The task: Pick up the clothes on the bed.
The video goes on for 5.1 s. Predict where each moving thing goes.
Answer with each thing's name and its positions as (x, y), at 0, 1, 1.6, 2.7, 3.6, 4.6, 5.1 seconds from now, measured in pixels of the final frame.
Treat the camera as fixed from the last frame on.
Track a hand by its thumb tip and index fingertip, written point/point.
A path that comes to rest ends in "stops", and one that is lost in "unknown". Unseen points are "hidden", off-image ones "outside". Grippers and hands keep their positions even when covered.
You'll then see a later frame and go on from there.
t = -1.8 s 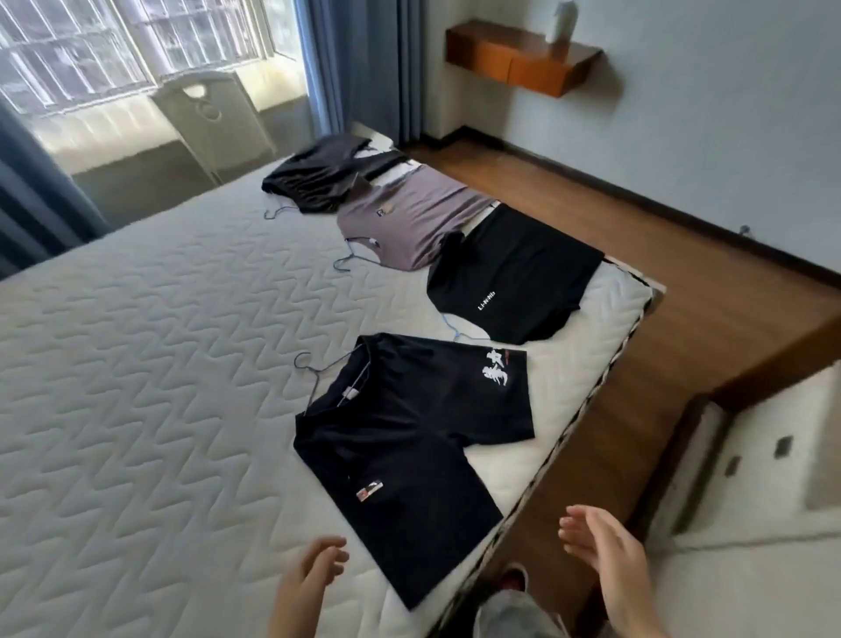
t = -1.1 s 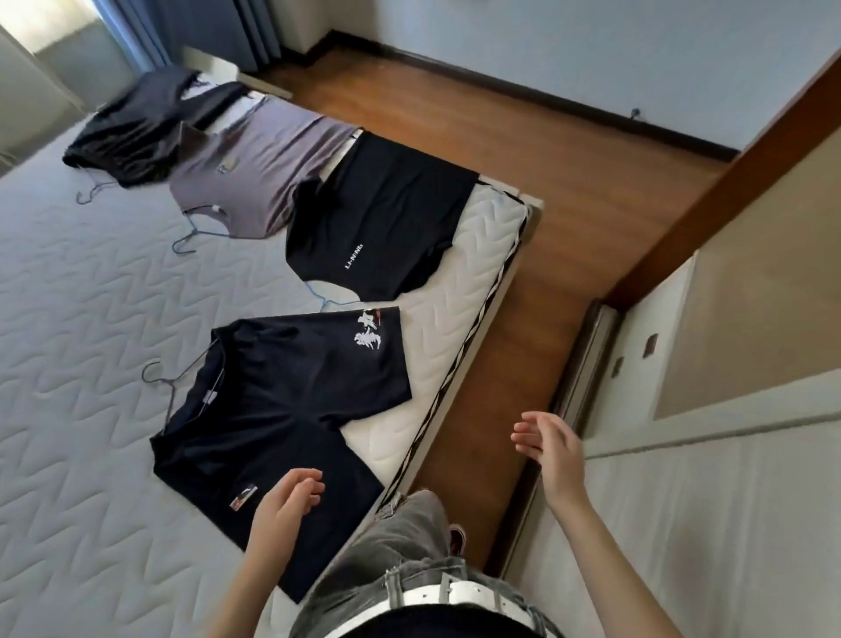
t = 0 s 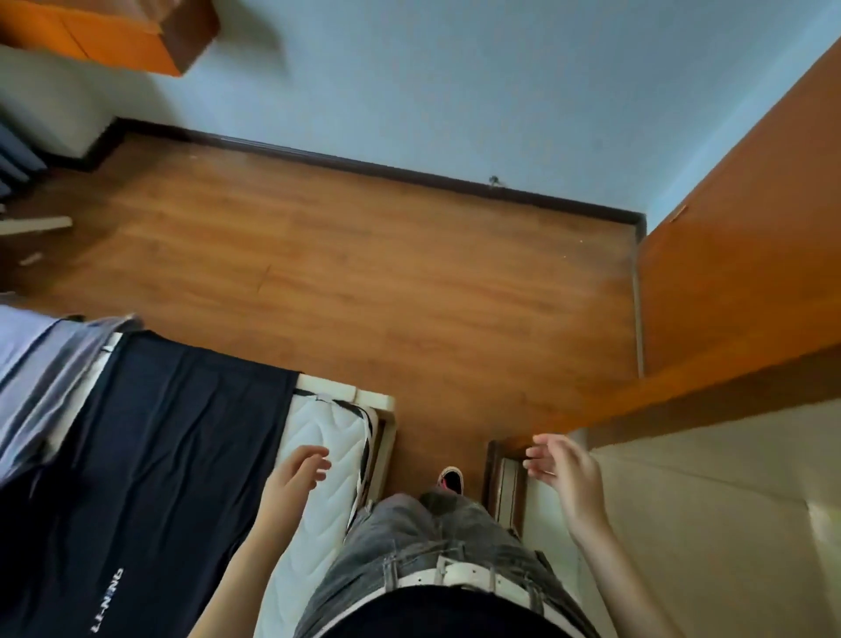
black Li-Ning T-shirt on blue hanger: (158, 474) (158, 474) (158, 474) (158, 474) (158, 474) (62, 477) outside
gray-purple T-shirt on blue hanger: (39, 381) (39, 381) (39, 381) (39, 381) (39, 381) outside outside
left hand: (316, 460)/(332, 459) (267, 147)/(276, 146) (218, 171)/(219, 163) outside outside unknown
right hand: (549, 444)/(533, 446) (392, 94)/(387, 103) (193, 74)/(193, 80) outside outside unknown

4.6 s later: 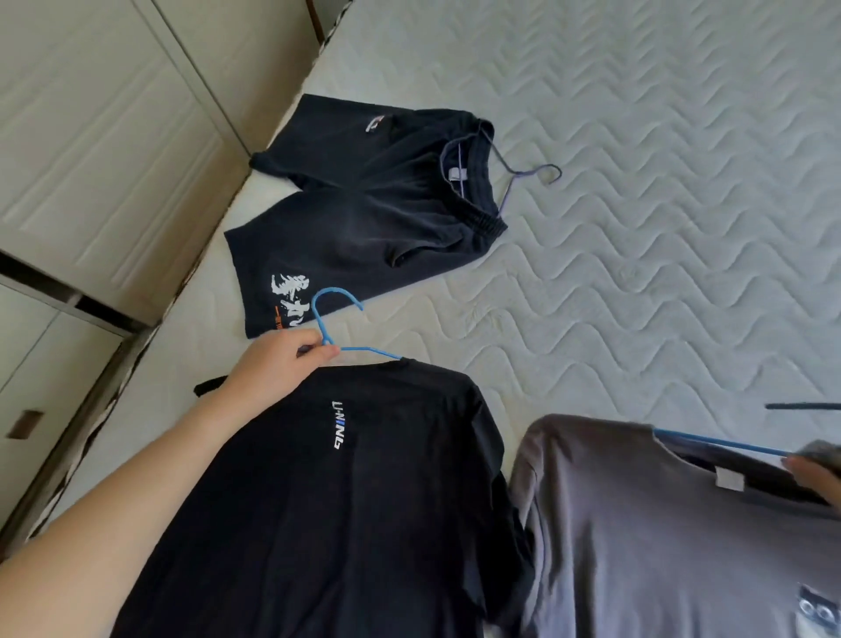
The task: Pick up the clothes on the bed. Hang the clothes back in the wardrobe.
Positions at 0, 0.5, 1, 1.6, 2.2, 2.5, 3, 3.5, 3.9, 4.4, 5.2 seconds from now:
black Li-Ning T-shirt on blue hanger: (266, 619) outside hidden hidden hidden hidden outside outside outside outside hidden

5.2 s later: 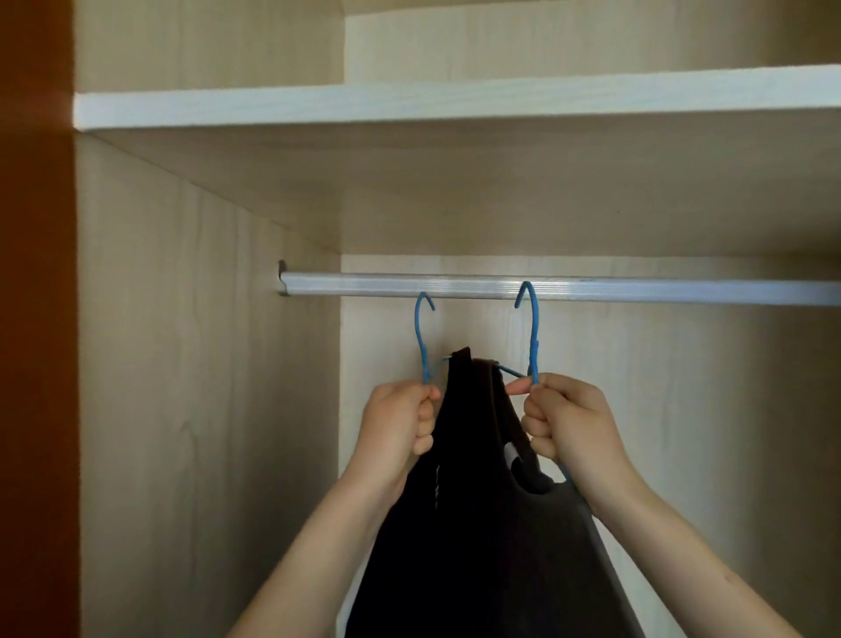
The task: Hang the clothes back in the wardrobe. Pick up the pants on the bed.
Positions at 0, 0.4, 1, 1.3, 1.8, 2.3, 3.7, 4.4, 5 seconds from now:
black Li-Ning T-shirt on blue hanger: (427, 566) (377, 532) (351, 536) (368, 549) (354, 553) (345, 554) outside hidden hidden
gray-purple T-shirt on blue hanger: (539, 572) (505, 528) (512, 526) (525, 540) (510, 540) (489, 547) outside hidden hidden
left hand: (424, 396)/(435, 399) (387, 336)/(401, 336) (365, 353)/(381, 353) (368, 355)/(382, 351) (360, 355)/(373, 353) (363, 358)/(375, 355) unknown
right hand: (536, 397)/(508, 394) (512, 346)/(487, 341) (517, 364)/(495, 360) (528, 363)/(505, 361) (524, 369)/(500, 357) (496, 373)/(469, 358) outside unknown

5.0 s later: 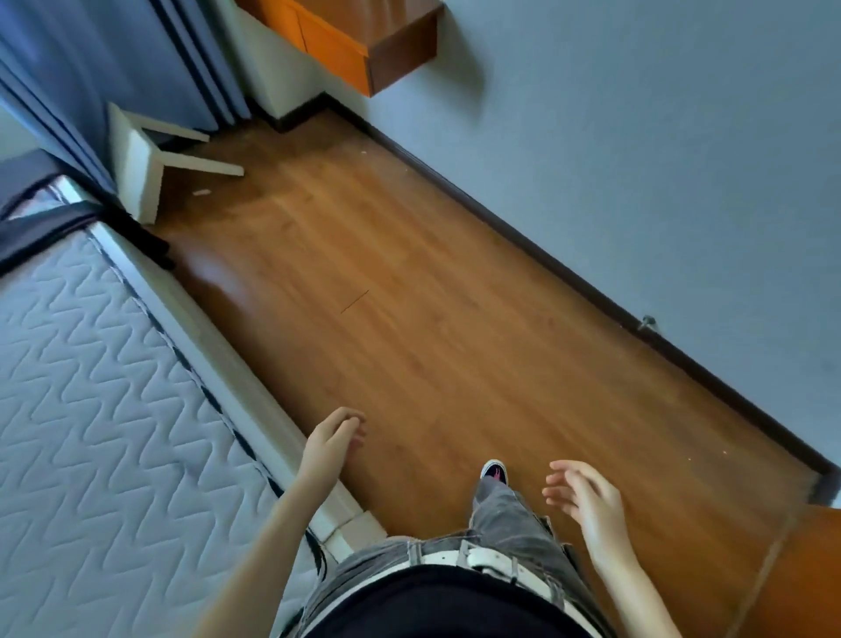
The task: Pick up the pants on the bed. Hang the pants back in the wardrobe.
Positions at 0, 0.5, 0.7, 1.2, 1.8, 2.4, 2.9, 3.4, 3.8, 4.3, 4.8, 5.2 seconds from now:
dark long pants on purple hanger: (46, 210) (46, 210) (46, 210) (46, 210) (46, 210) (46, 210) (46, 210) outside outside outside outside (61, 10)
left hand: (354, 420)/(369, 425) (318, 422)/(332, 417) (291, 358)/(303, 352) (201, 160)/(212, 156) (113, 181)/(120, 174) outside outside outside outside outside outside (109, 8)/outside
right hand: (567, 477)/(549, 475) (439, 264)/(430, 272) (395, 197)/(387, 205) (332, 95)/(325, 102) (118, 63)/(114, 69) outside outside outside outside outside outside (27, 103)/(28, 99)

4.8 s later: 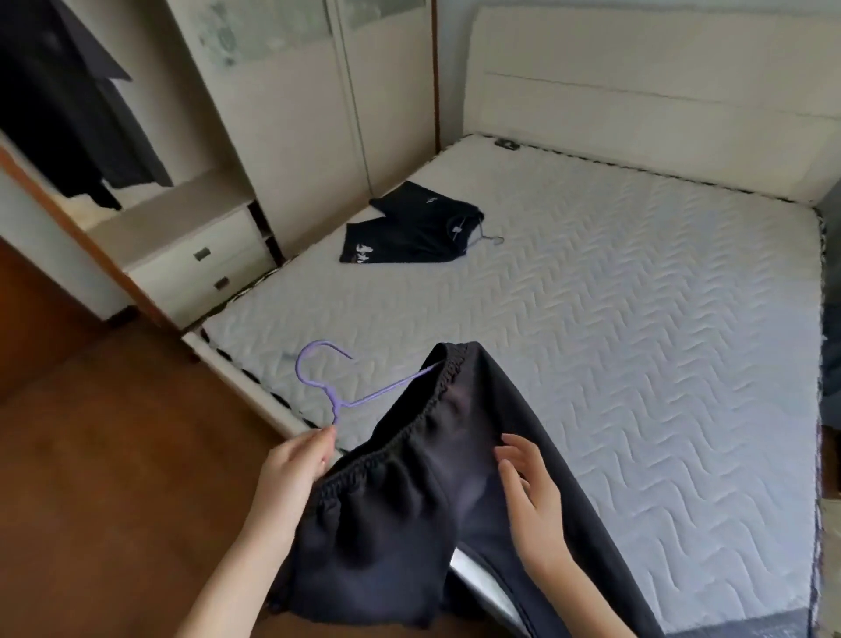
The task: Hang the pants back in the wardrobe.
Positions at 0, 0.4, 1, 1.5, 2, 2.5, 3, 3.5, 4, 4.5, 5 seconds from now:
dark long pants on purple hanger: (447, 506) (154, 587) outside outside (8, 321) (69, 244) (146, 190) (225, 165) (300, 133) (371, 127) (409, 167)
left hand: (338, 431)/(322, 460) outside outside outside outside (2, 185)/outside (110, 133)/(105, 145) (201, 118)/(191, 122) (287, 89)/(279, 95) (367, 86)/(358, 87) (415, 137)/(407, 140)
right hand: (500, 467)/(494, 443) (291, 544)/(275, 539) (122, 408)/(107, 417) (83, 327)/(71, 333) (98, 272)/(90, 274) (138, 215)/(132, 216) (167, 200)/(166, 198) (249, 176)/(250, 173) (327, 142)/(328, 140) (381, 138)/(383, 137) (458, 200)/(460, 201)

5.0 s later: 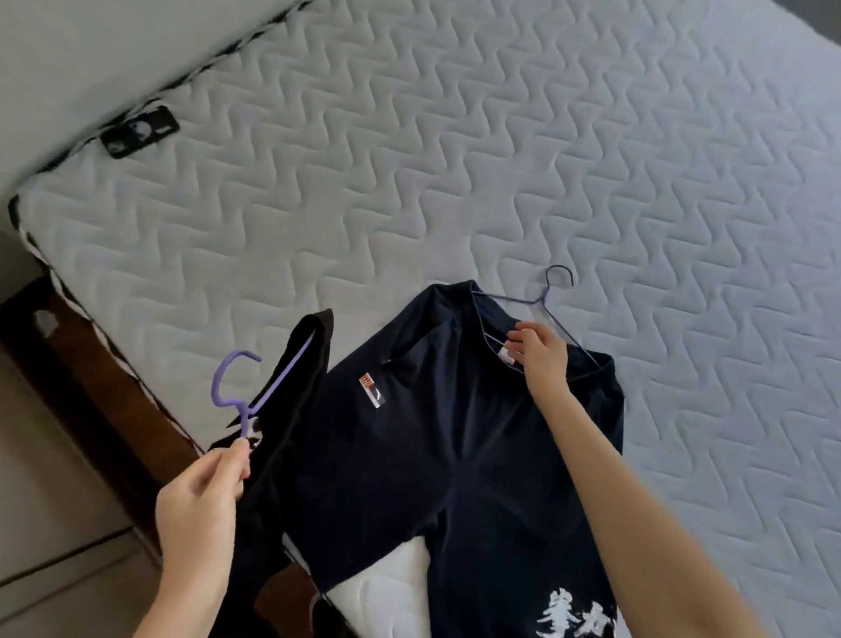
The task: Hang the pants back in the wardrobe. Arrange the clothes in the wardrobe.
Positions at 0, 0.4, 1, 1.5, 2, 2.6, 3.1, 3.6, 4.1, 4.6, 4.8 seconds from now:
dark long pants on purple hanger: (269, 460) (305, 442) (155, 571) hidden hidden hidden hidden hidden hidden hidden hidden
navy printed shorts on purple hanger: (460, 454) (460, 453) (470, 493) outside hidden outside outside outside outside hidden hidden
left hand: (245, 441)/(245, 480) (284, 425)/(287, 456) outside/(30, 590) unknown
right hand: (524, 338)/(513, 331) (522, 293)/(517, 298) (490, 338)/(506, 344) unknown

